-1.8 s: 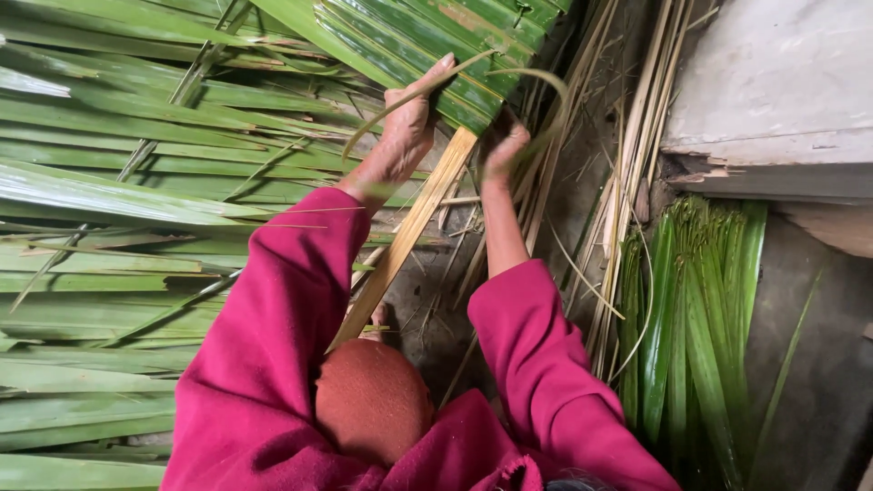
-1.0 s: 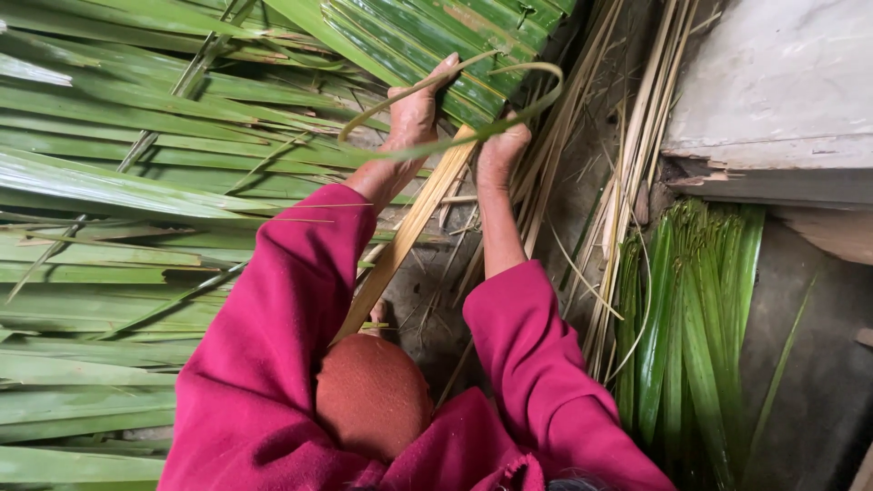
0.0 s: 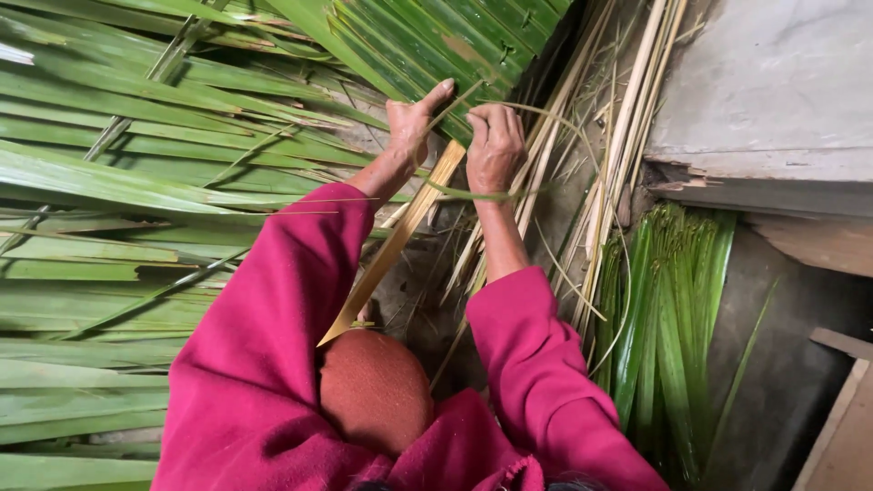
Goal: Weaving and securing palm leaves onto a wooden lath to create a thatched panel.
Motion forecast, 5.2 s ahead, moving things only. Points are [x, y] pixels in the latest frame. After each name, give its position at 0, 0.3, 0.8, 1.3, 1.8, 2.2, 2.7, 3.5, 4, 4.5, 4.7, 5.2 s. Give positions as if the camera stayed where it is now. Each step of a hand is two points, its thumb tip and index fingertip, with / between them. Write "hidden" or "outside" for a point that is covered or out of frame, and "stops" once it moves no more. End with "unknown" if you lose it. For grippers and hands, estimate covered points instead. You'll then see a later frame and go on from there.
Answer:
thin green stitching strip: [477, 196] [481, 207] [470, 190] [468, 190] [532, 77] [520, 66] [572, 183] [564, 95] [537, 76] [532, 78] [521, 65] [504, 63]
left hand: [445, 87]/[445, 90] [440, 88]/[435, 101] [437, 108]/[428, 126] [455, 138]/[477, 76] [449, 108]/[482, 70] [453, 107]/[474, 75] [442, 105]/[481, 74] [452, 107]/[487, 71] [457, 111]/[490, 69] [453, 102]/[485, 66] [455, 107]/[488, 70] [441, 104]/[486, 70]
right hand: [472, 114]/[474, 116] [499, 120]/[499, 117] [473, 120]/[471, 120] [477, 124]/[481, 122] [475, 136]/[479, 135] [467, 155]/[470, 150] [652, 149]/[647, 145] [563, 18]/[563, 15] [482, 121]/[488, 103] [474, 129]/[470, 132] [469, 121]/[484, 102] [448, 138]/[472, 108]

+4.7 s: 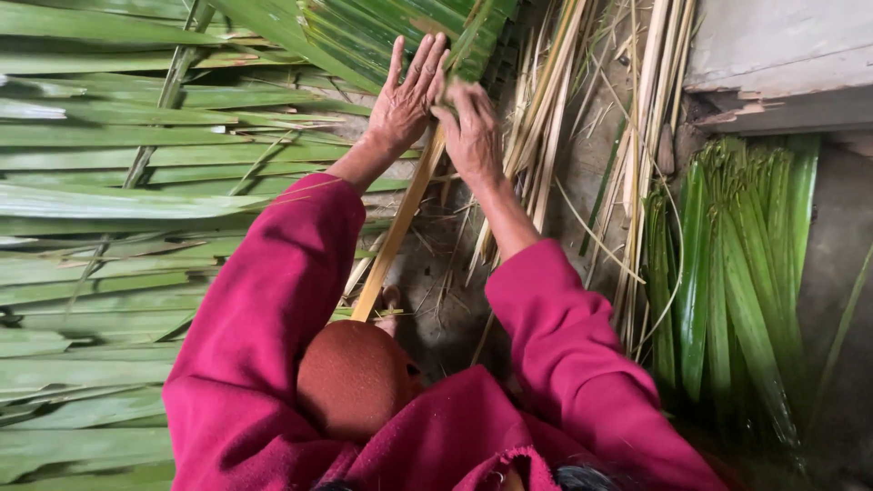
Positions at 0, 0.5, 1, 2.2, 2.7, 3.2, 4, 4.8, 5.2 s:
thin green stitching strip: [473, 34] [450, 39] [478, 48] [477, 49] [499, 65] [521, 71] [486, 68] [449, 78] [435, 84]
left hand: [426, 94]/[447, 48] [412, 95]/[444, 49] [439, 106]/[443, 49] [428, 92]/[443, 44] [426, 92]/[444, 46] [424, 99]/[449, 55] [429, 112]/[455, 60] [411, 101]/[450, 59] [417, 98]/[445, 57]
right hand: [436, 106]/[445, 83] [414, 130]/[430, 94] [423, 127]/[427, 118] [434, 119]/[421, 106] [428, 122]/[424, 112] [428, 122]/[431, 112] [424, 144]/[421, 135] [412, 172]/[413, 160] [407, 180]/[406, 166]

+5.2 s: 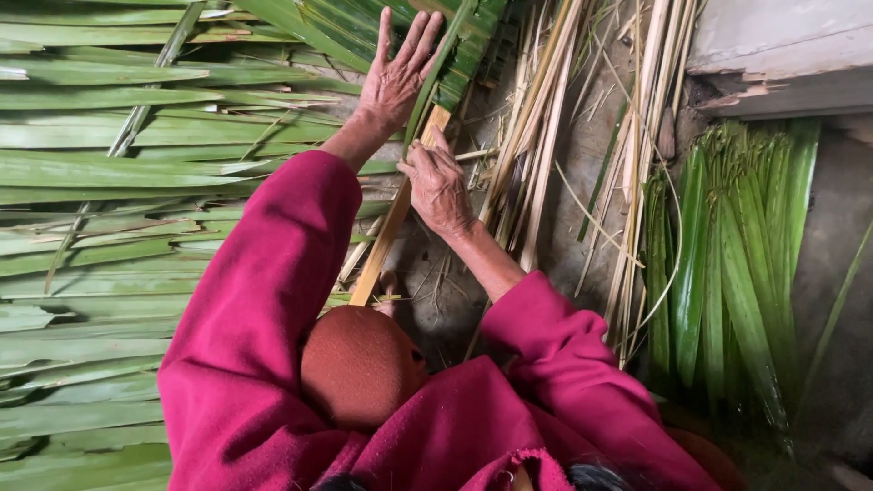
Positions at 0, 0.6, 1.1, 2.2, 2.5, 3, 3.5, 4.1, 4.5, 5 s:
thin green stitching strip: [439, 61] [478, 67] [497, 78] stops
pair of long green palm leaves: hidden hidden [673, 261] [676, 265] [645, 251] [607, 211] [610, 204] [564, 224] [561, 227] [565, 214]
single long green palm leaf: hidden hidden hidden hidden hidden [622, 239] [619, 233] [641, 274] stops
left hand: [420, 76]/[450, 31] [440, 81]/[456, 34] [422, 81]/[442, 32] [428, 88]/[444, 43] [427, 104]/[437, 55] [451, 152]/[428, 151] [484, 177]/[472, 173] [527, 168]/[523, 136] [530, 166]/[519, 149] [517, 151]/[515, 130]
right hand: [409, 164]/[409, 148] [401, 170]/[402, 164] [711, 221]/[721, 215] [690, 259]/[697, 254] [687, 207]/[682, 205] [592, 227]/[605, 189] [598, 191]/[616, 149] [526, 202]/[541, 158] [522, 205]/[541, 159] [560, 174]/[563, 148]

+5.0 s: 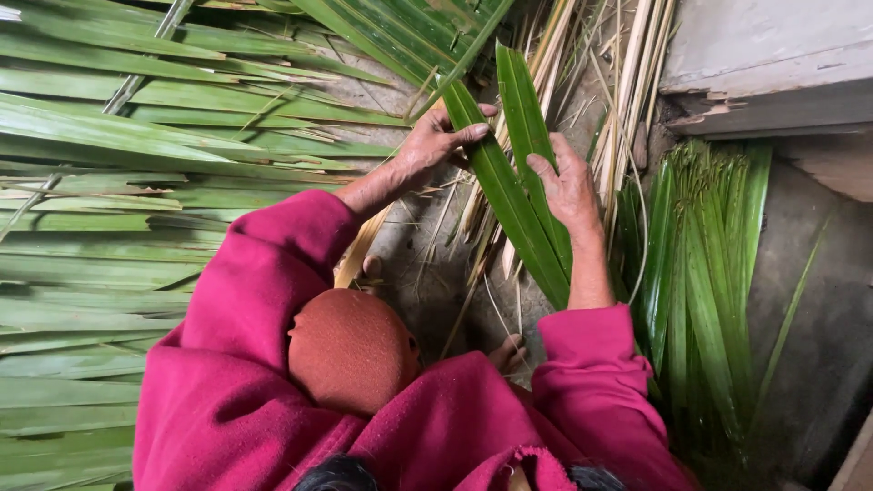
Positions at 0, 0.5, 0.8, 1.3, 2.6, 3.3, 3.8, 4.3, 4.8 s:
pair of long green palm leaves: [529, 198] [517, 197] [515, 198] [533, 227] [479, 153] [445, 127] [436, 121] [423, 117] [417, 114]
single long green palm leaf: [594, 265] [594, 265] [594, 265] [594, 265] [574, 206] [600, 279] stops
left hand: [490, 129]/[491, 110] [490, 132]/[487, 131] [488, 136]/[481, 137] [478, 142]/[469, 142] [356, 39]/[345, 48] [327, 37]/[323, 37] [315, 31]/[309, 38] [322, 32]/[316, 35] [321, 35]/[317, 41]
right hand: [529, 159]/[535, 135] [518, 165]/[525, 130] [512, 169]/[518, 137] [547, 225]/[552, 207] [559, 153]/[550, 139] [449, 127]/[472, 106] [447, 124]/[469, 117] [428, 109]/[453, 132] [422, 98]/[448, 128]

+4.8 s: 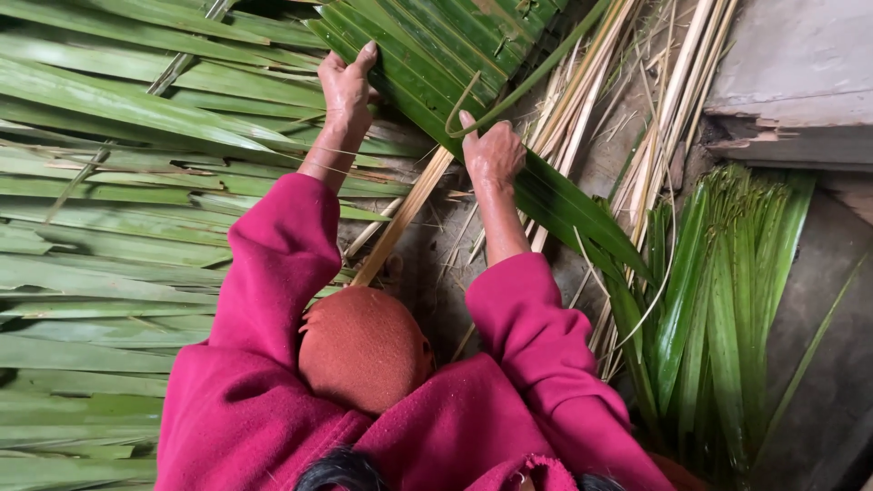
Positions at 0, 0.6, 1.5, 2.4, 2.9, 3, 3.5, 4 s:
pair of long green palm leaves: [457, 130] [458, 129] [458, 127] [461, 119] [463, 122] [460, 123] [447, 113] [384, 72]
left hand: [371, 47]/[366, 53] [374, 48]/[361, 70] [443, 106]/[441, 122] [458, 97]/[447, 112] [462, 95]/[459, 108] [448, 98]/[442, 121] [421, 96]/[442, 109] [369, 38]/[367, 48]
right hand: [462, 114]/[485, 144] [464, 109]/[490, 142] [461, 103]/[489, 137] [465, 104]/[482, 124] [475, 98]/[473, 109] [473, 97]/[474, 116] [471, 103]/[474, 112] [469, 116]/[488, 130]

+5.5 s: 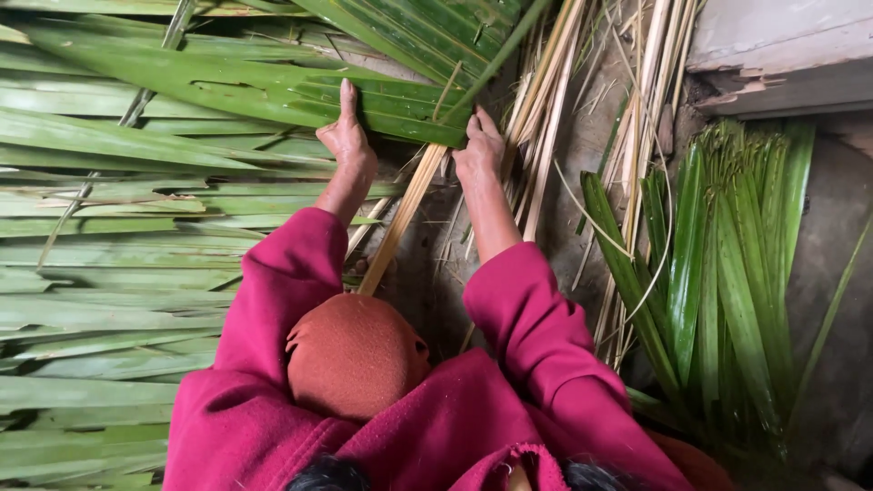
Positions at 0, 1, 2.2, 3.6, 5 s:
pair of long green palm leaves: [314, 98] [319, 56] [352, 60] [367, 65] [364, 66]
left hand: [352, 87]/[356, 93] [350, 51]/[357, 87] [362, 45]/[354, 83] [424, 74]/[410, 81] [455, 86]/[436, 97]
right hand: [476, 119]/[478, 103] [477, 103]/[478, 93] [474, 87]/[482, 88] [464, 92]/[496, 92] [468, 89]/[480, 88]

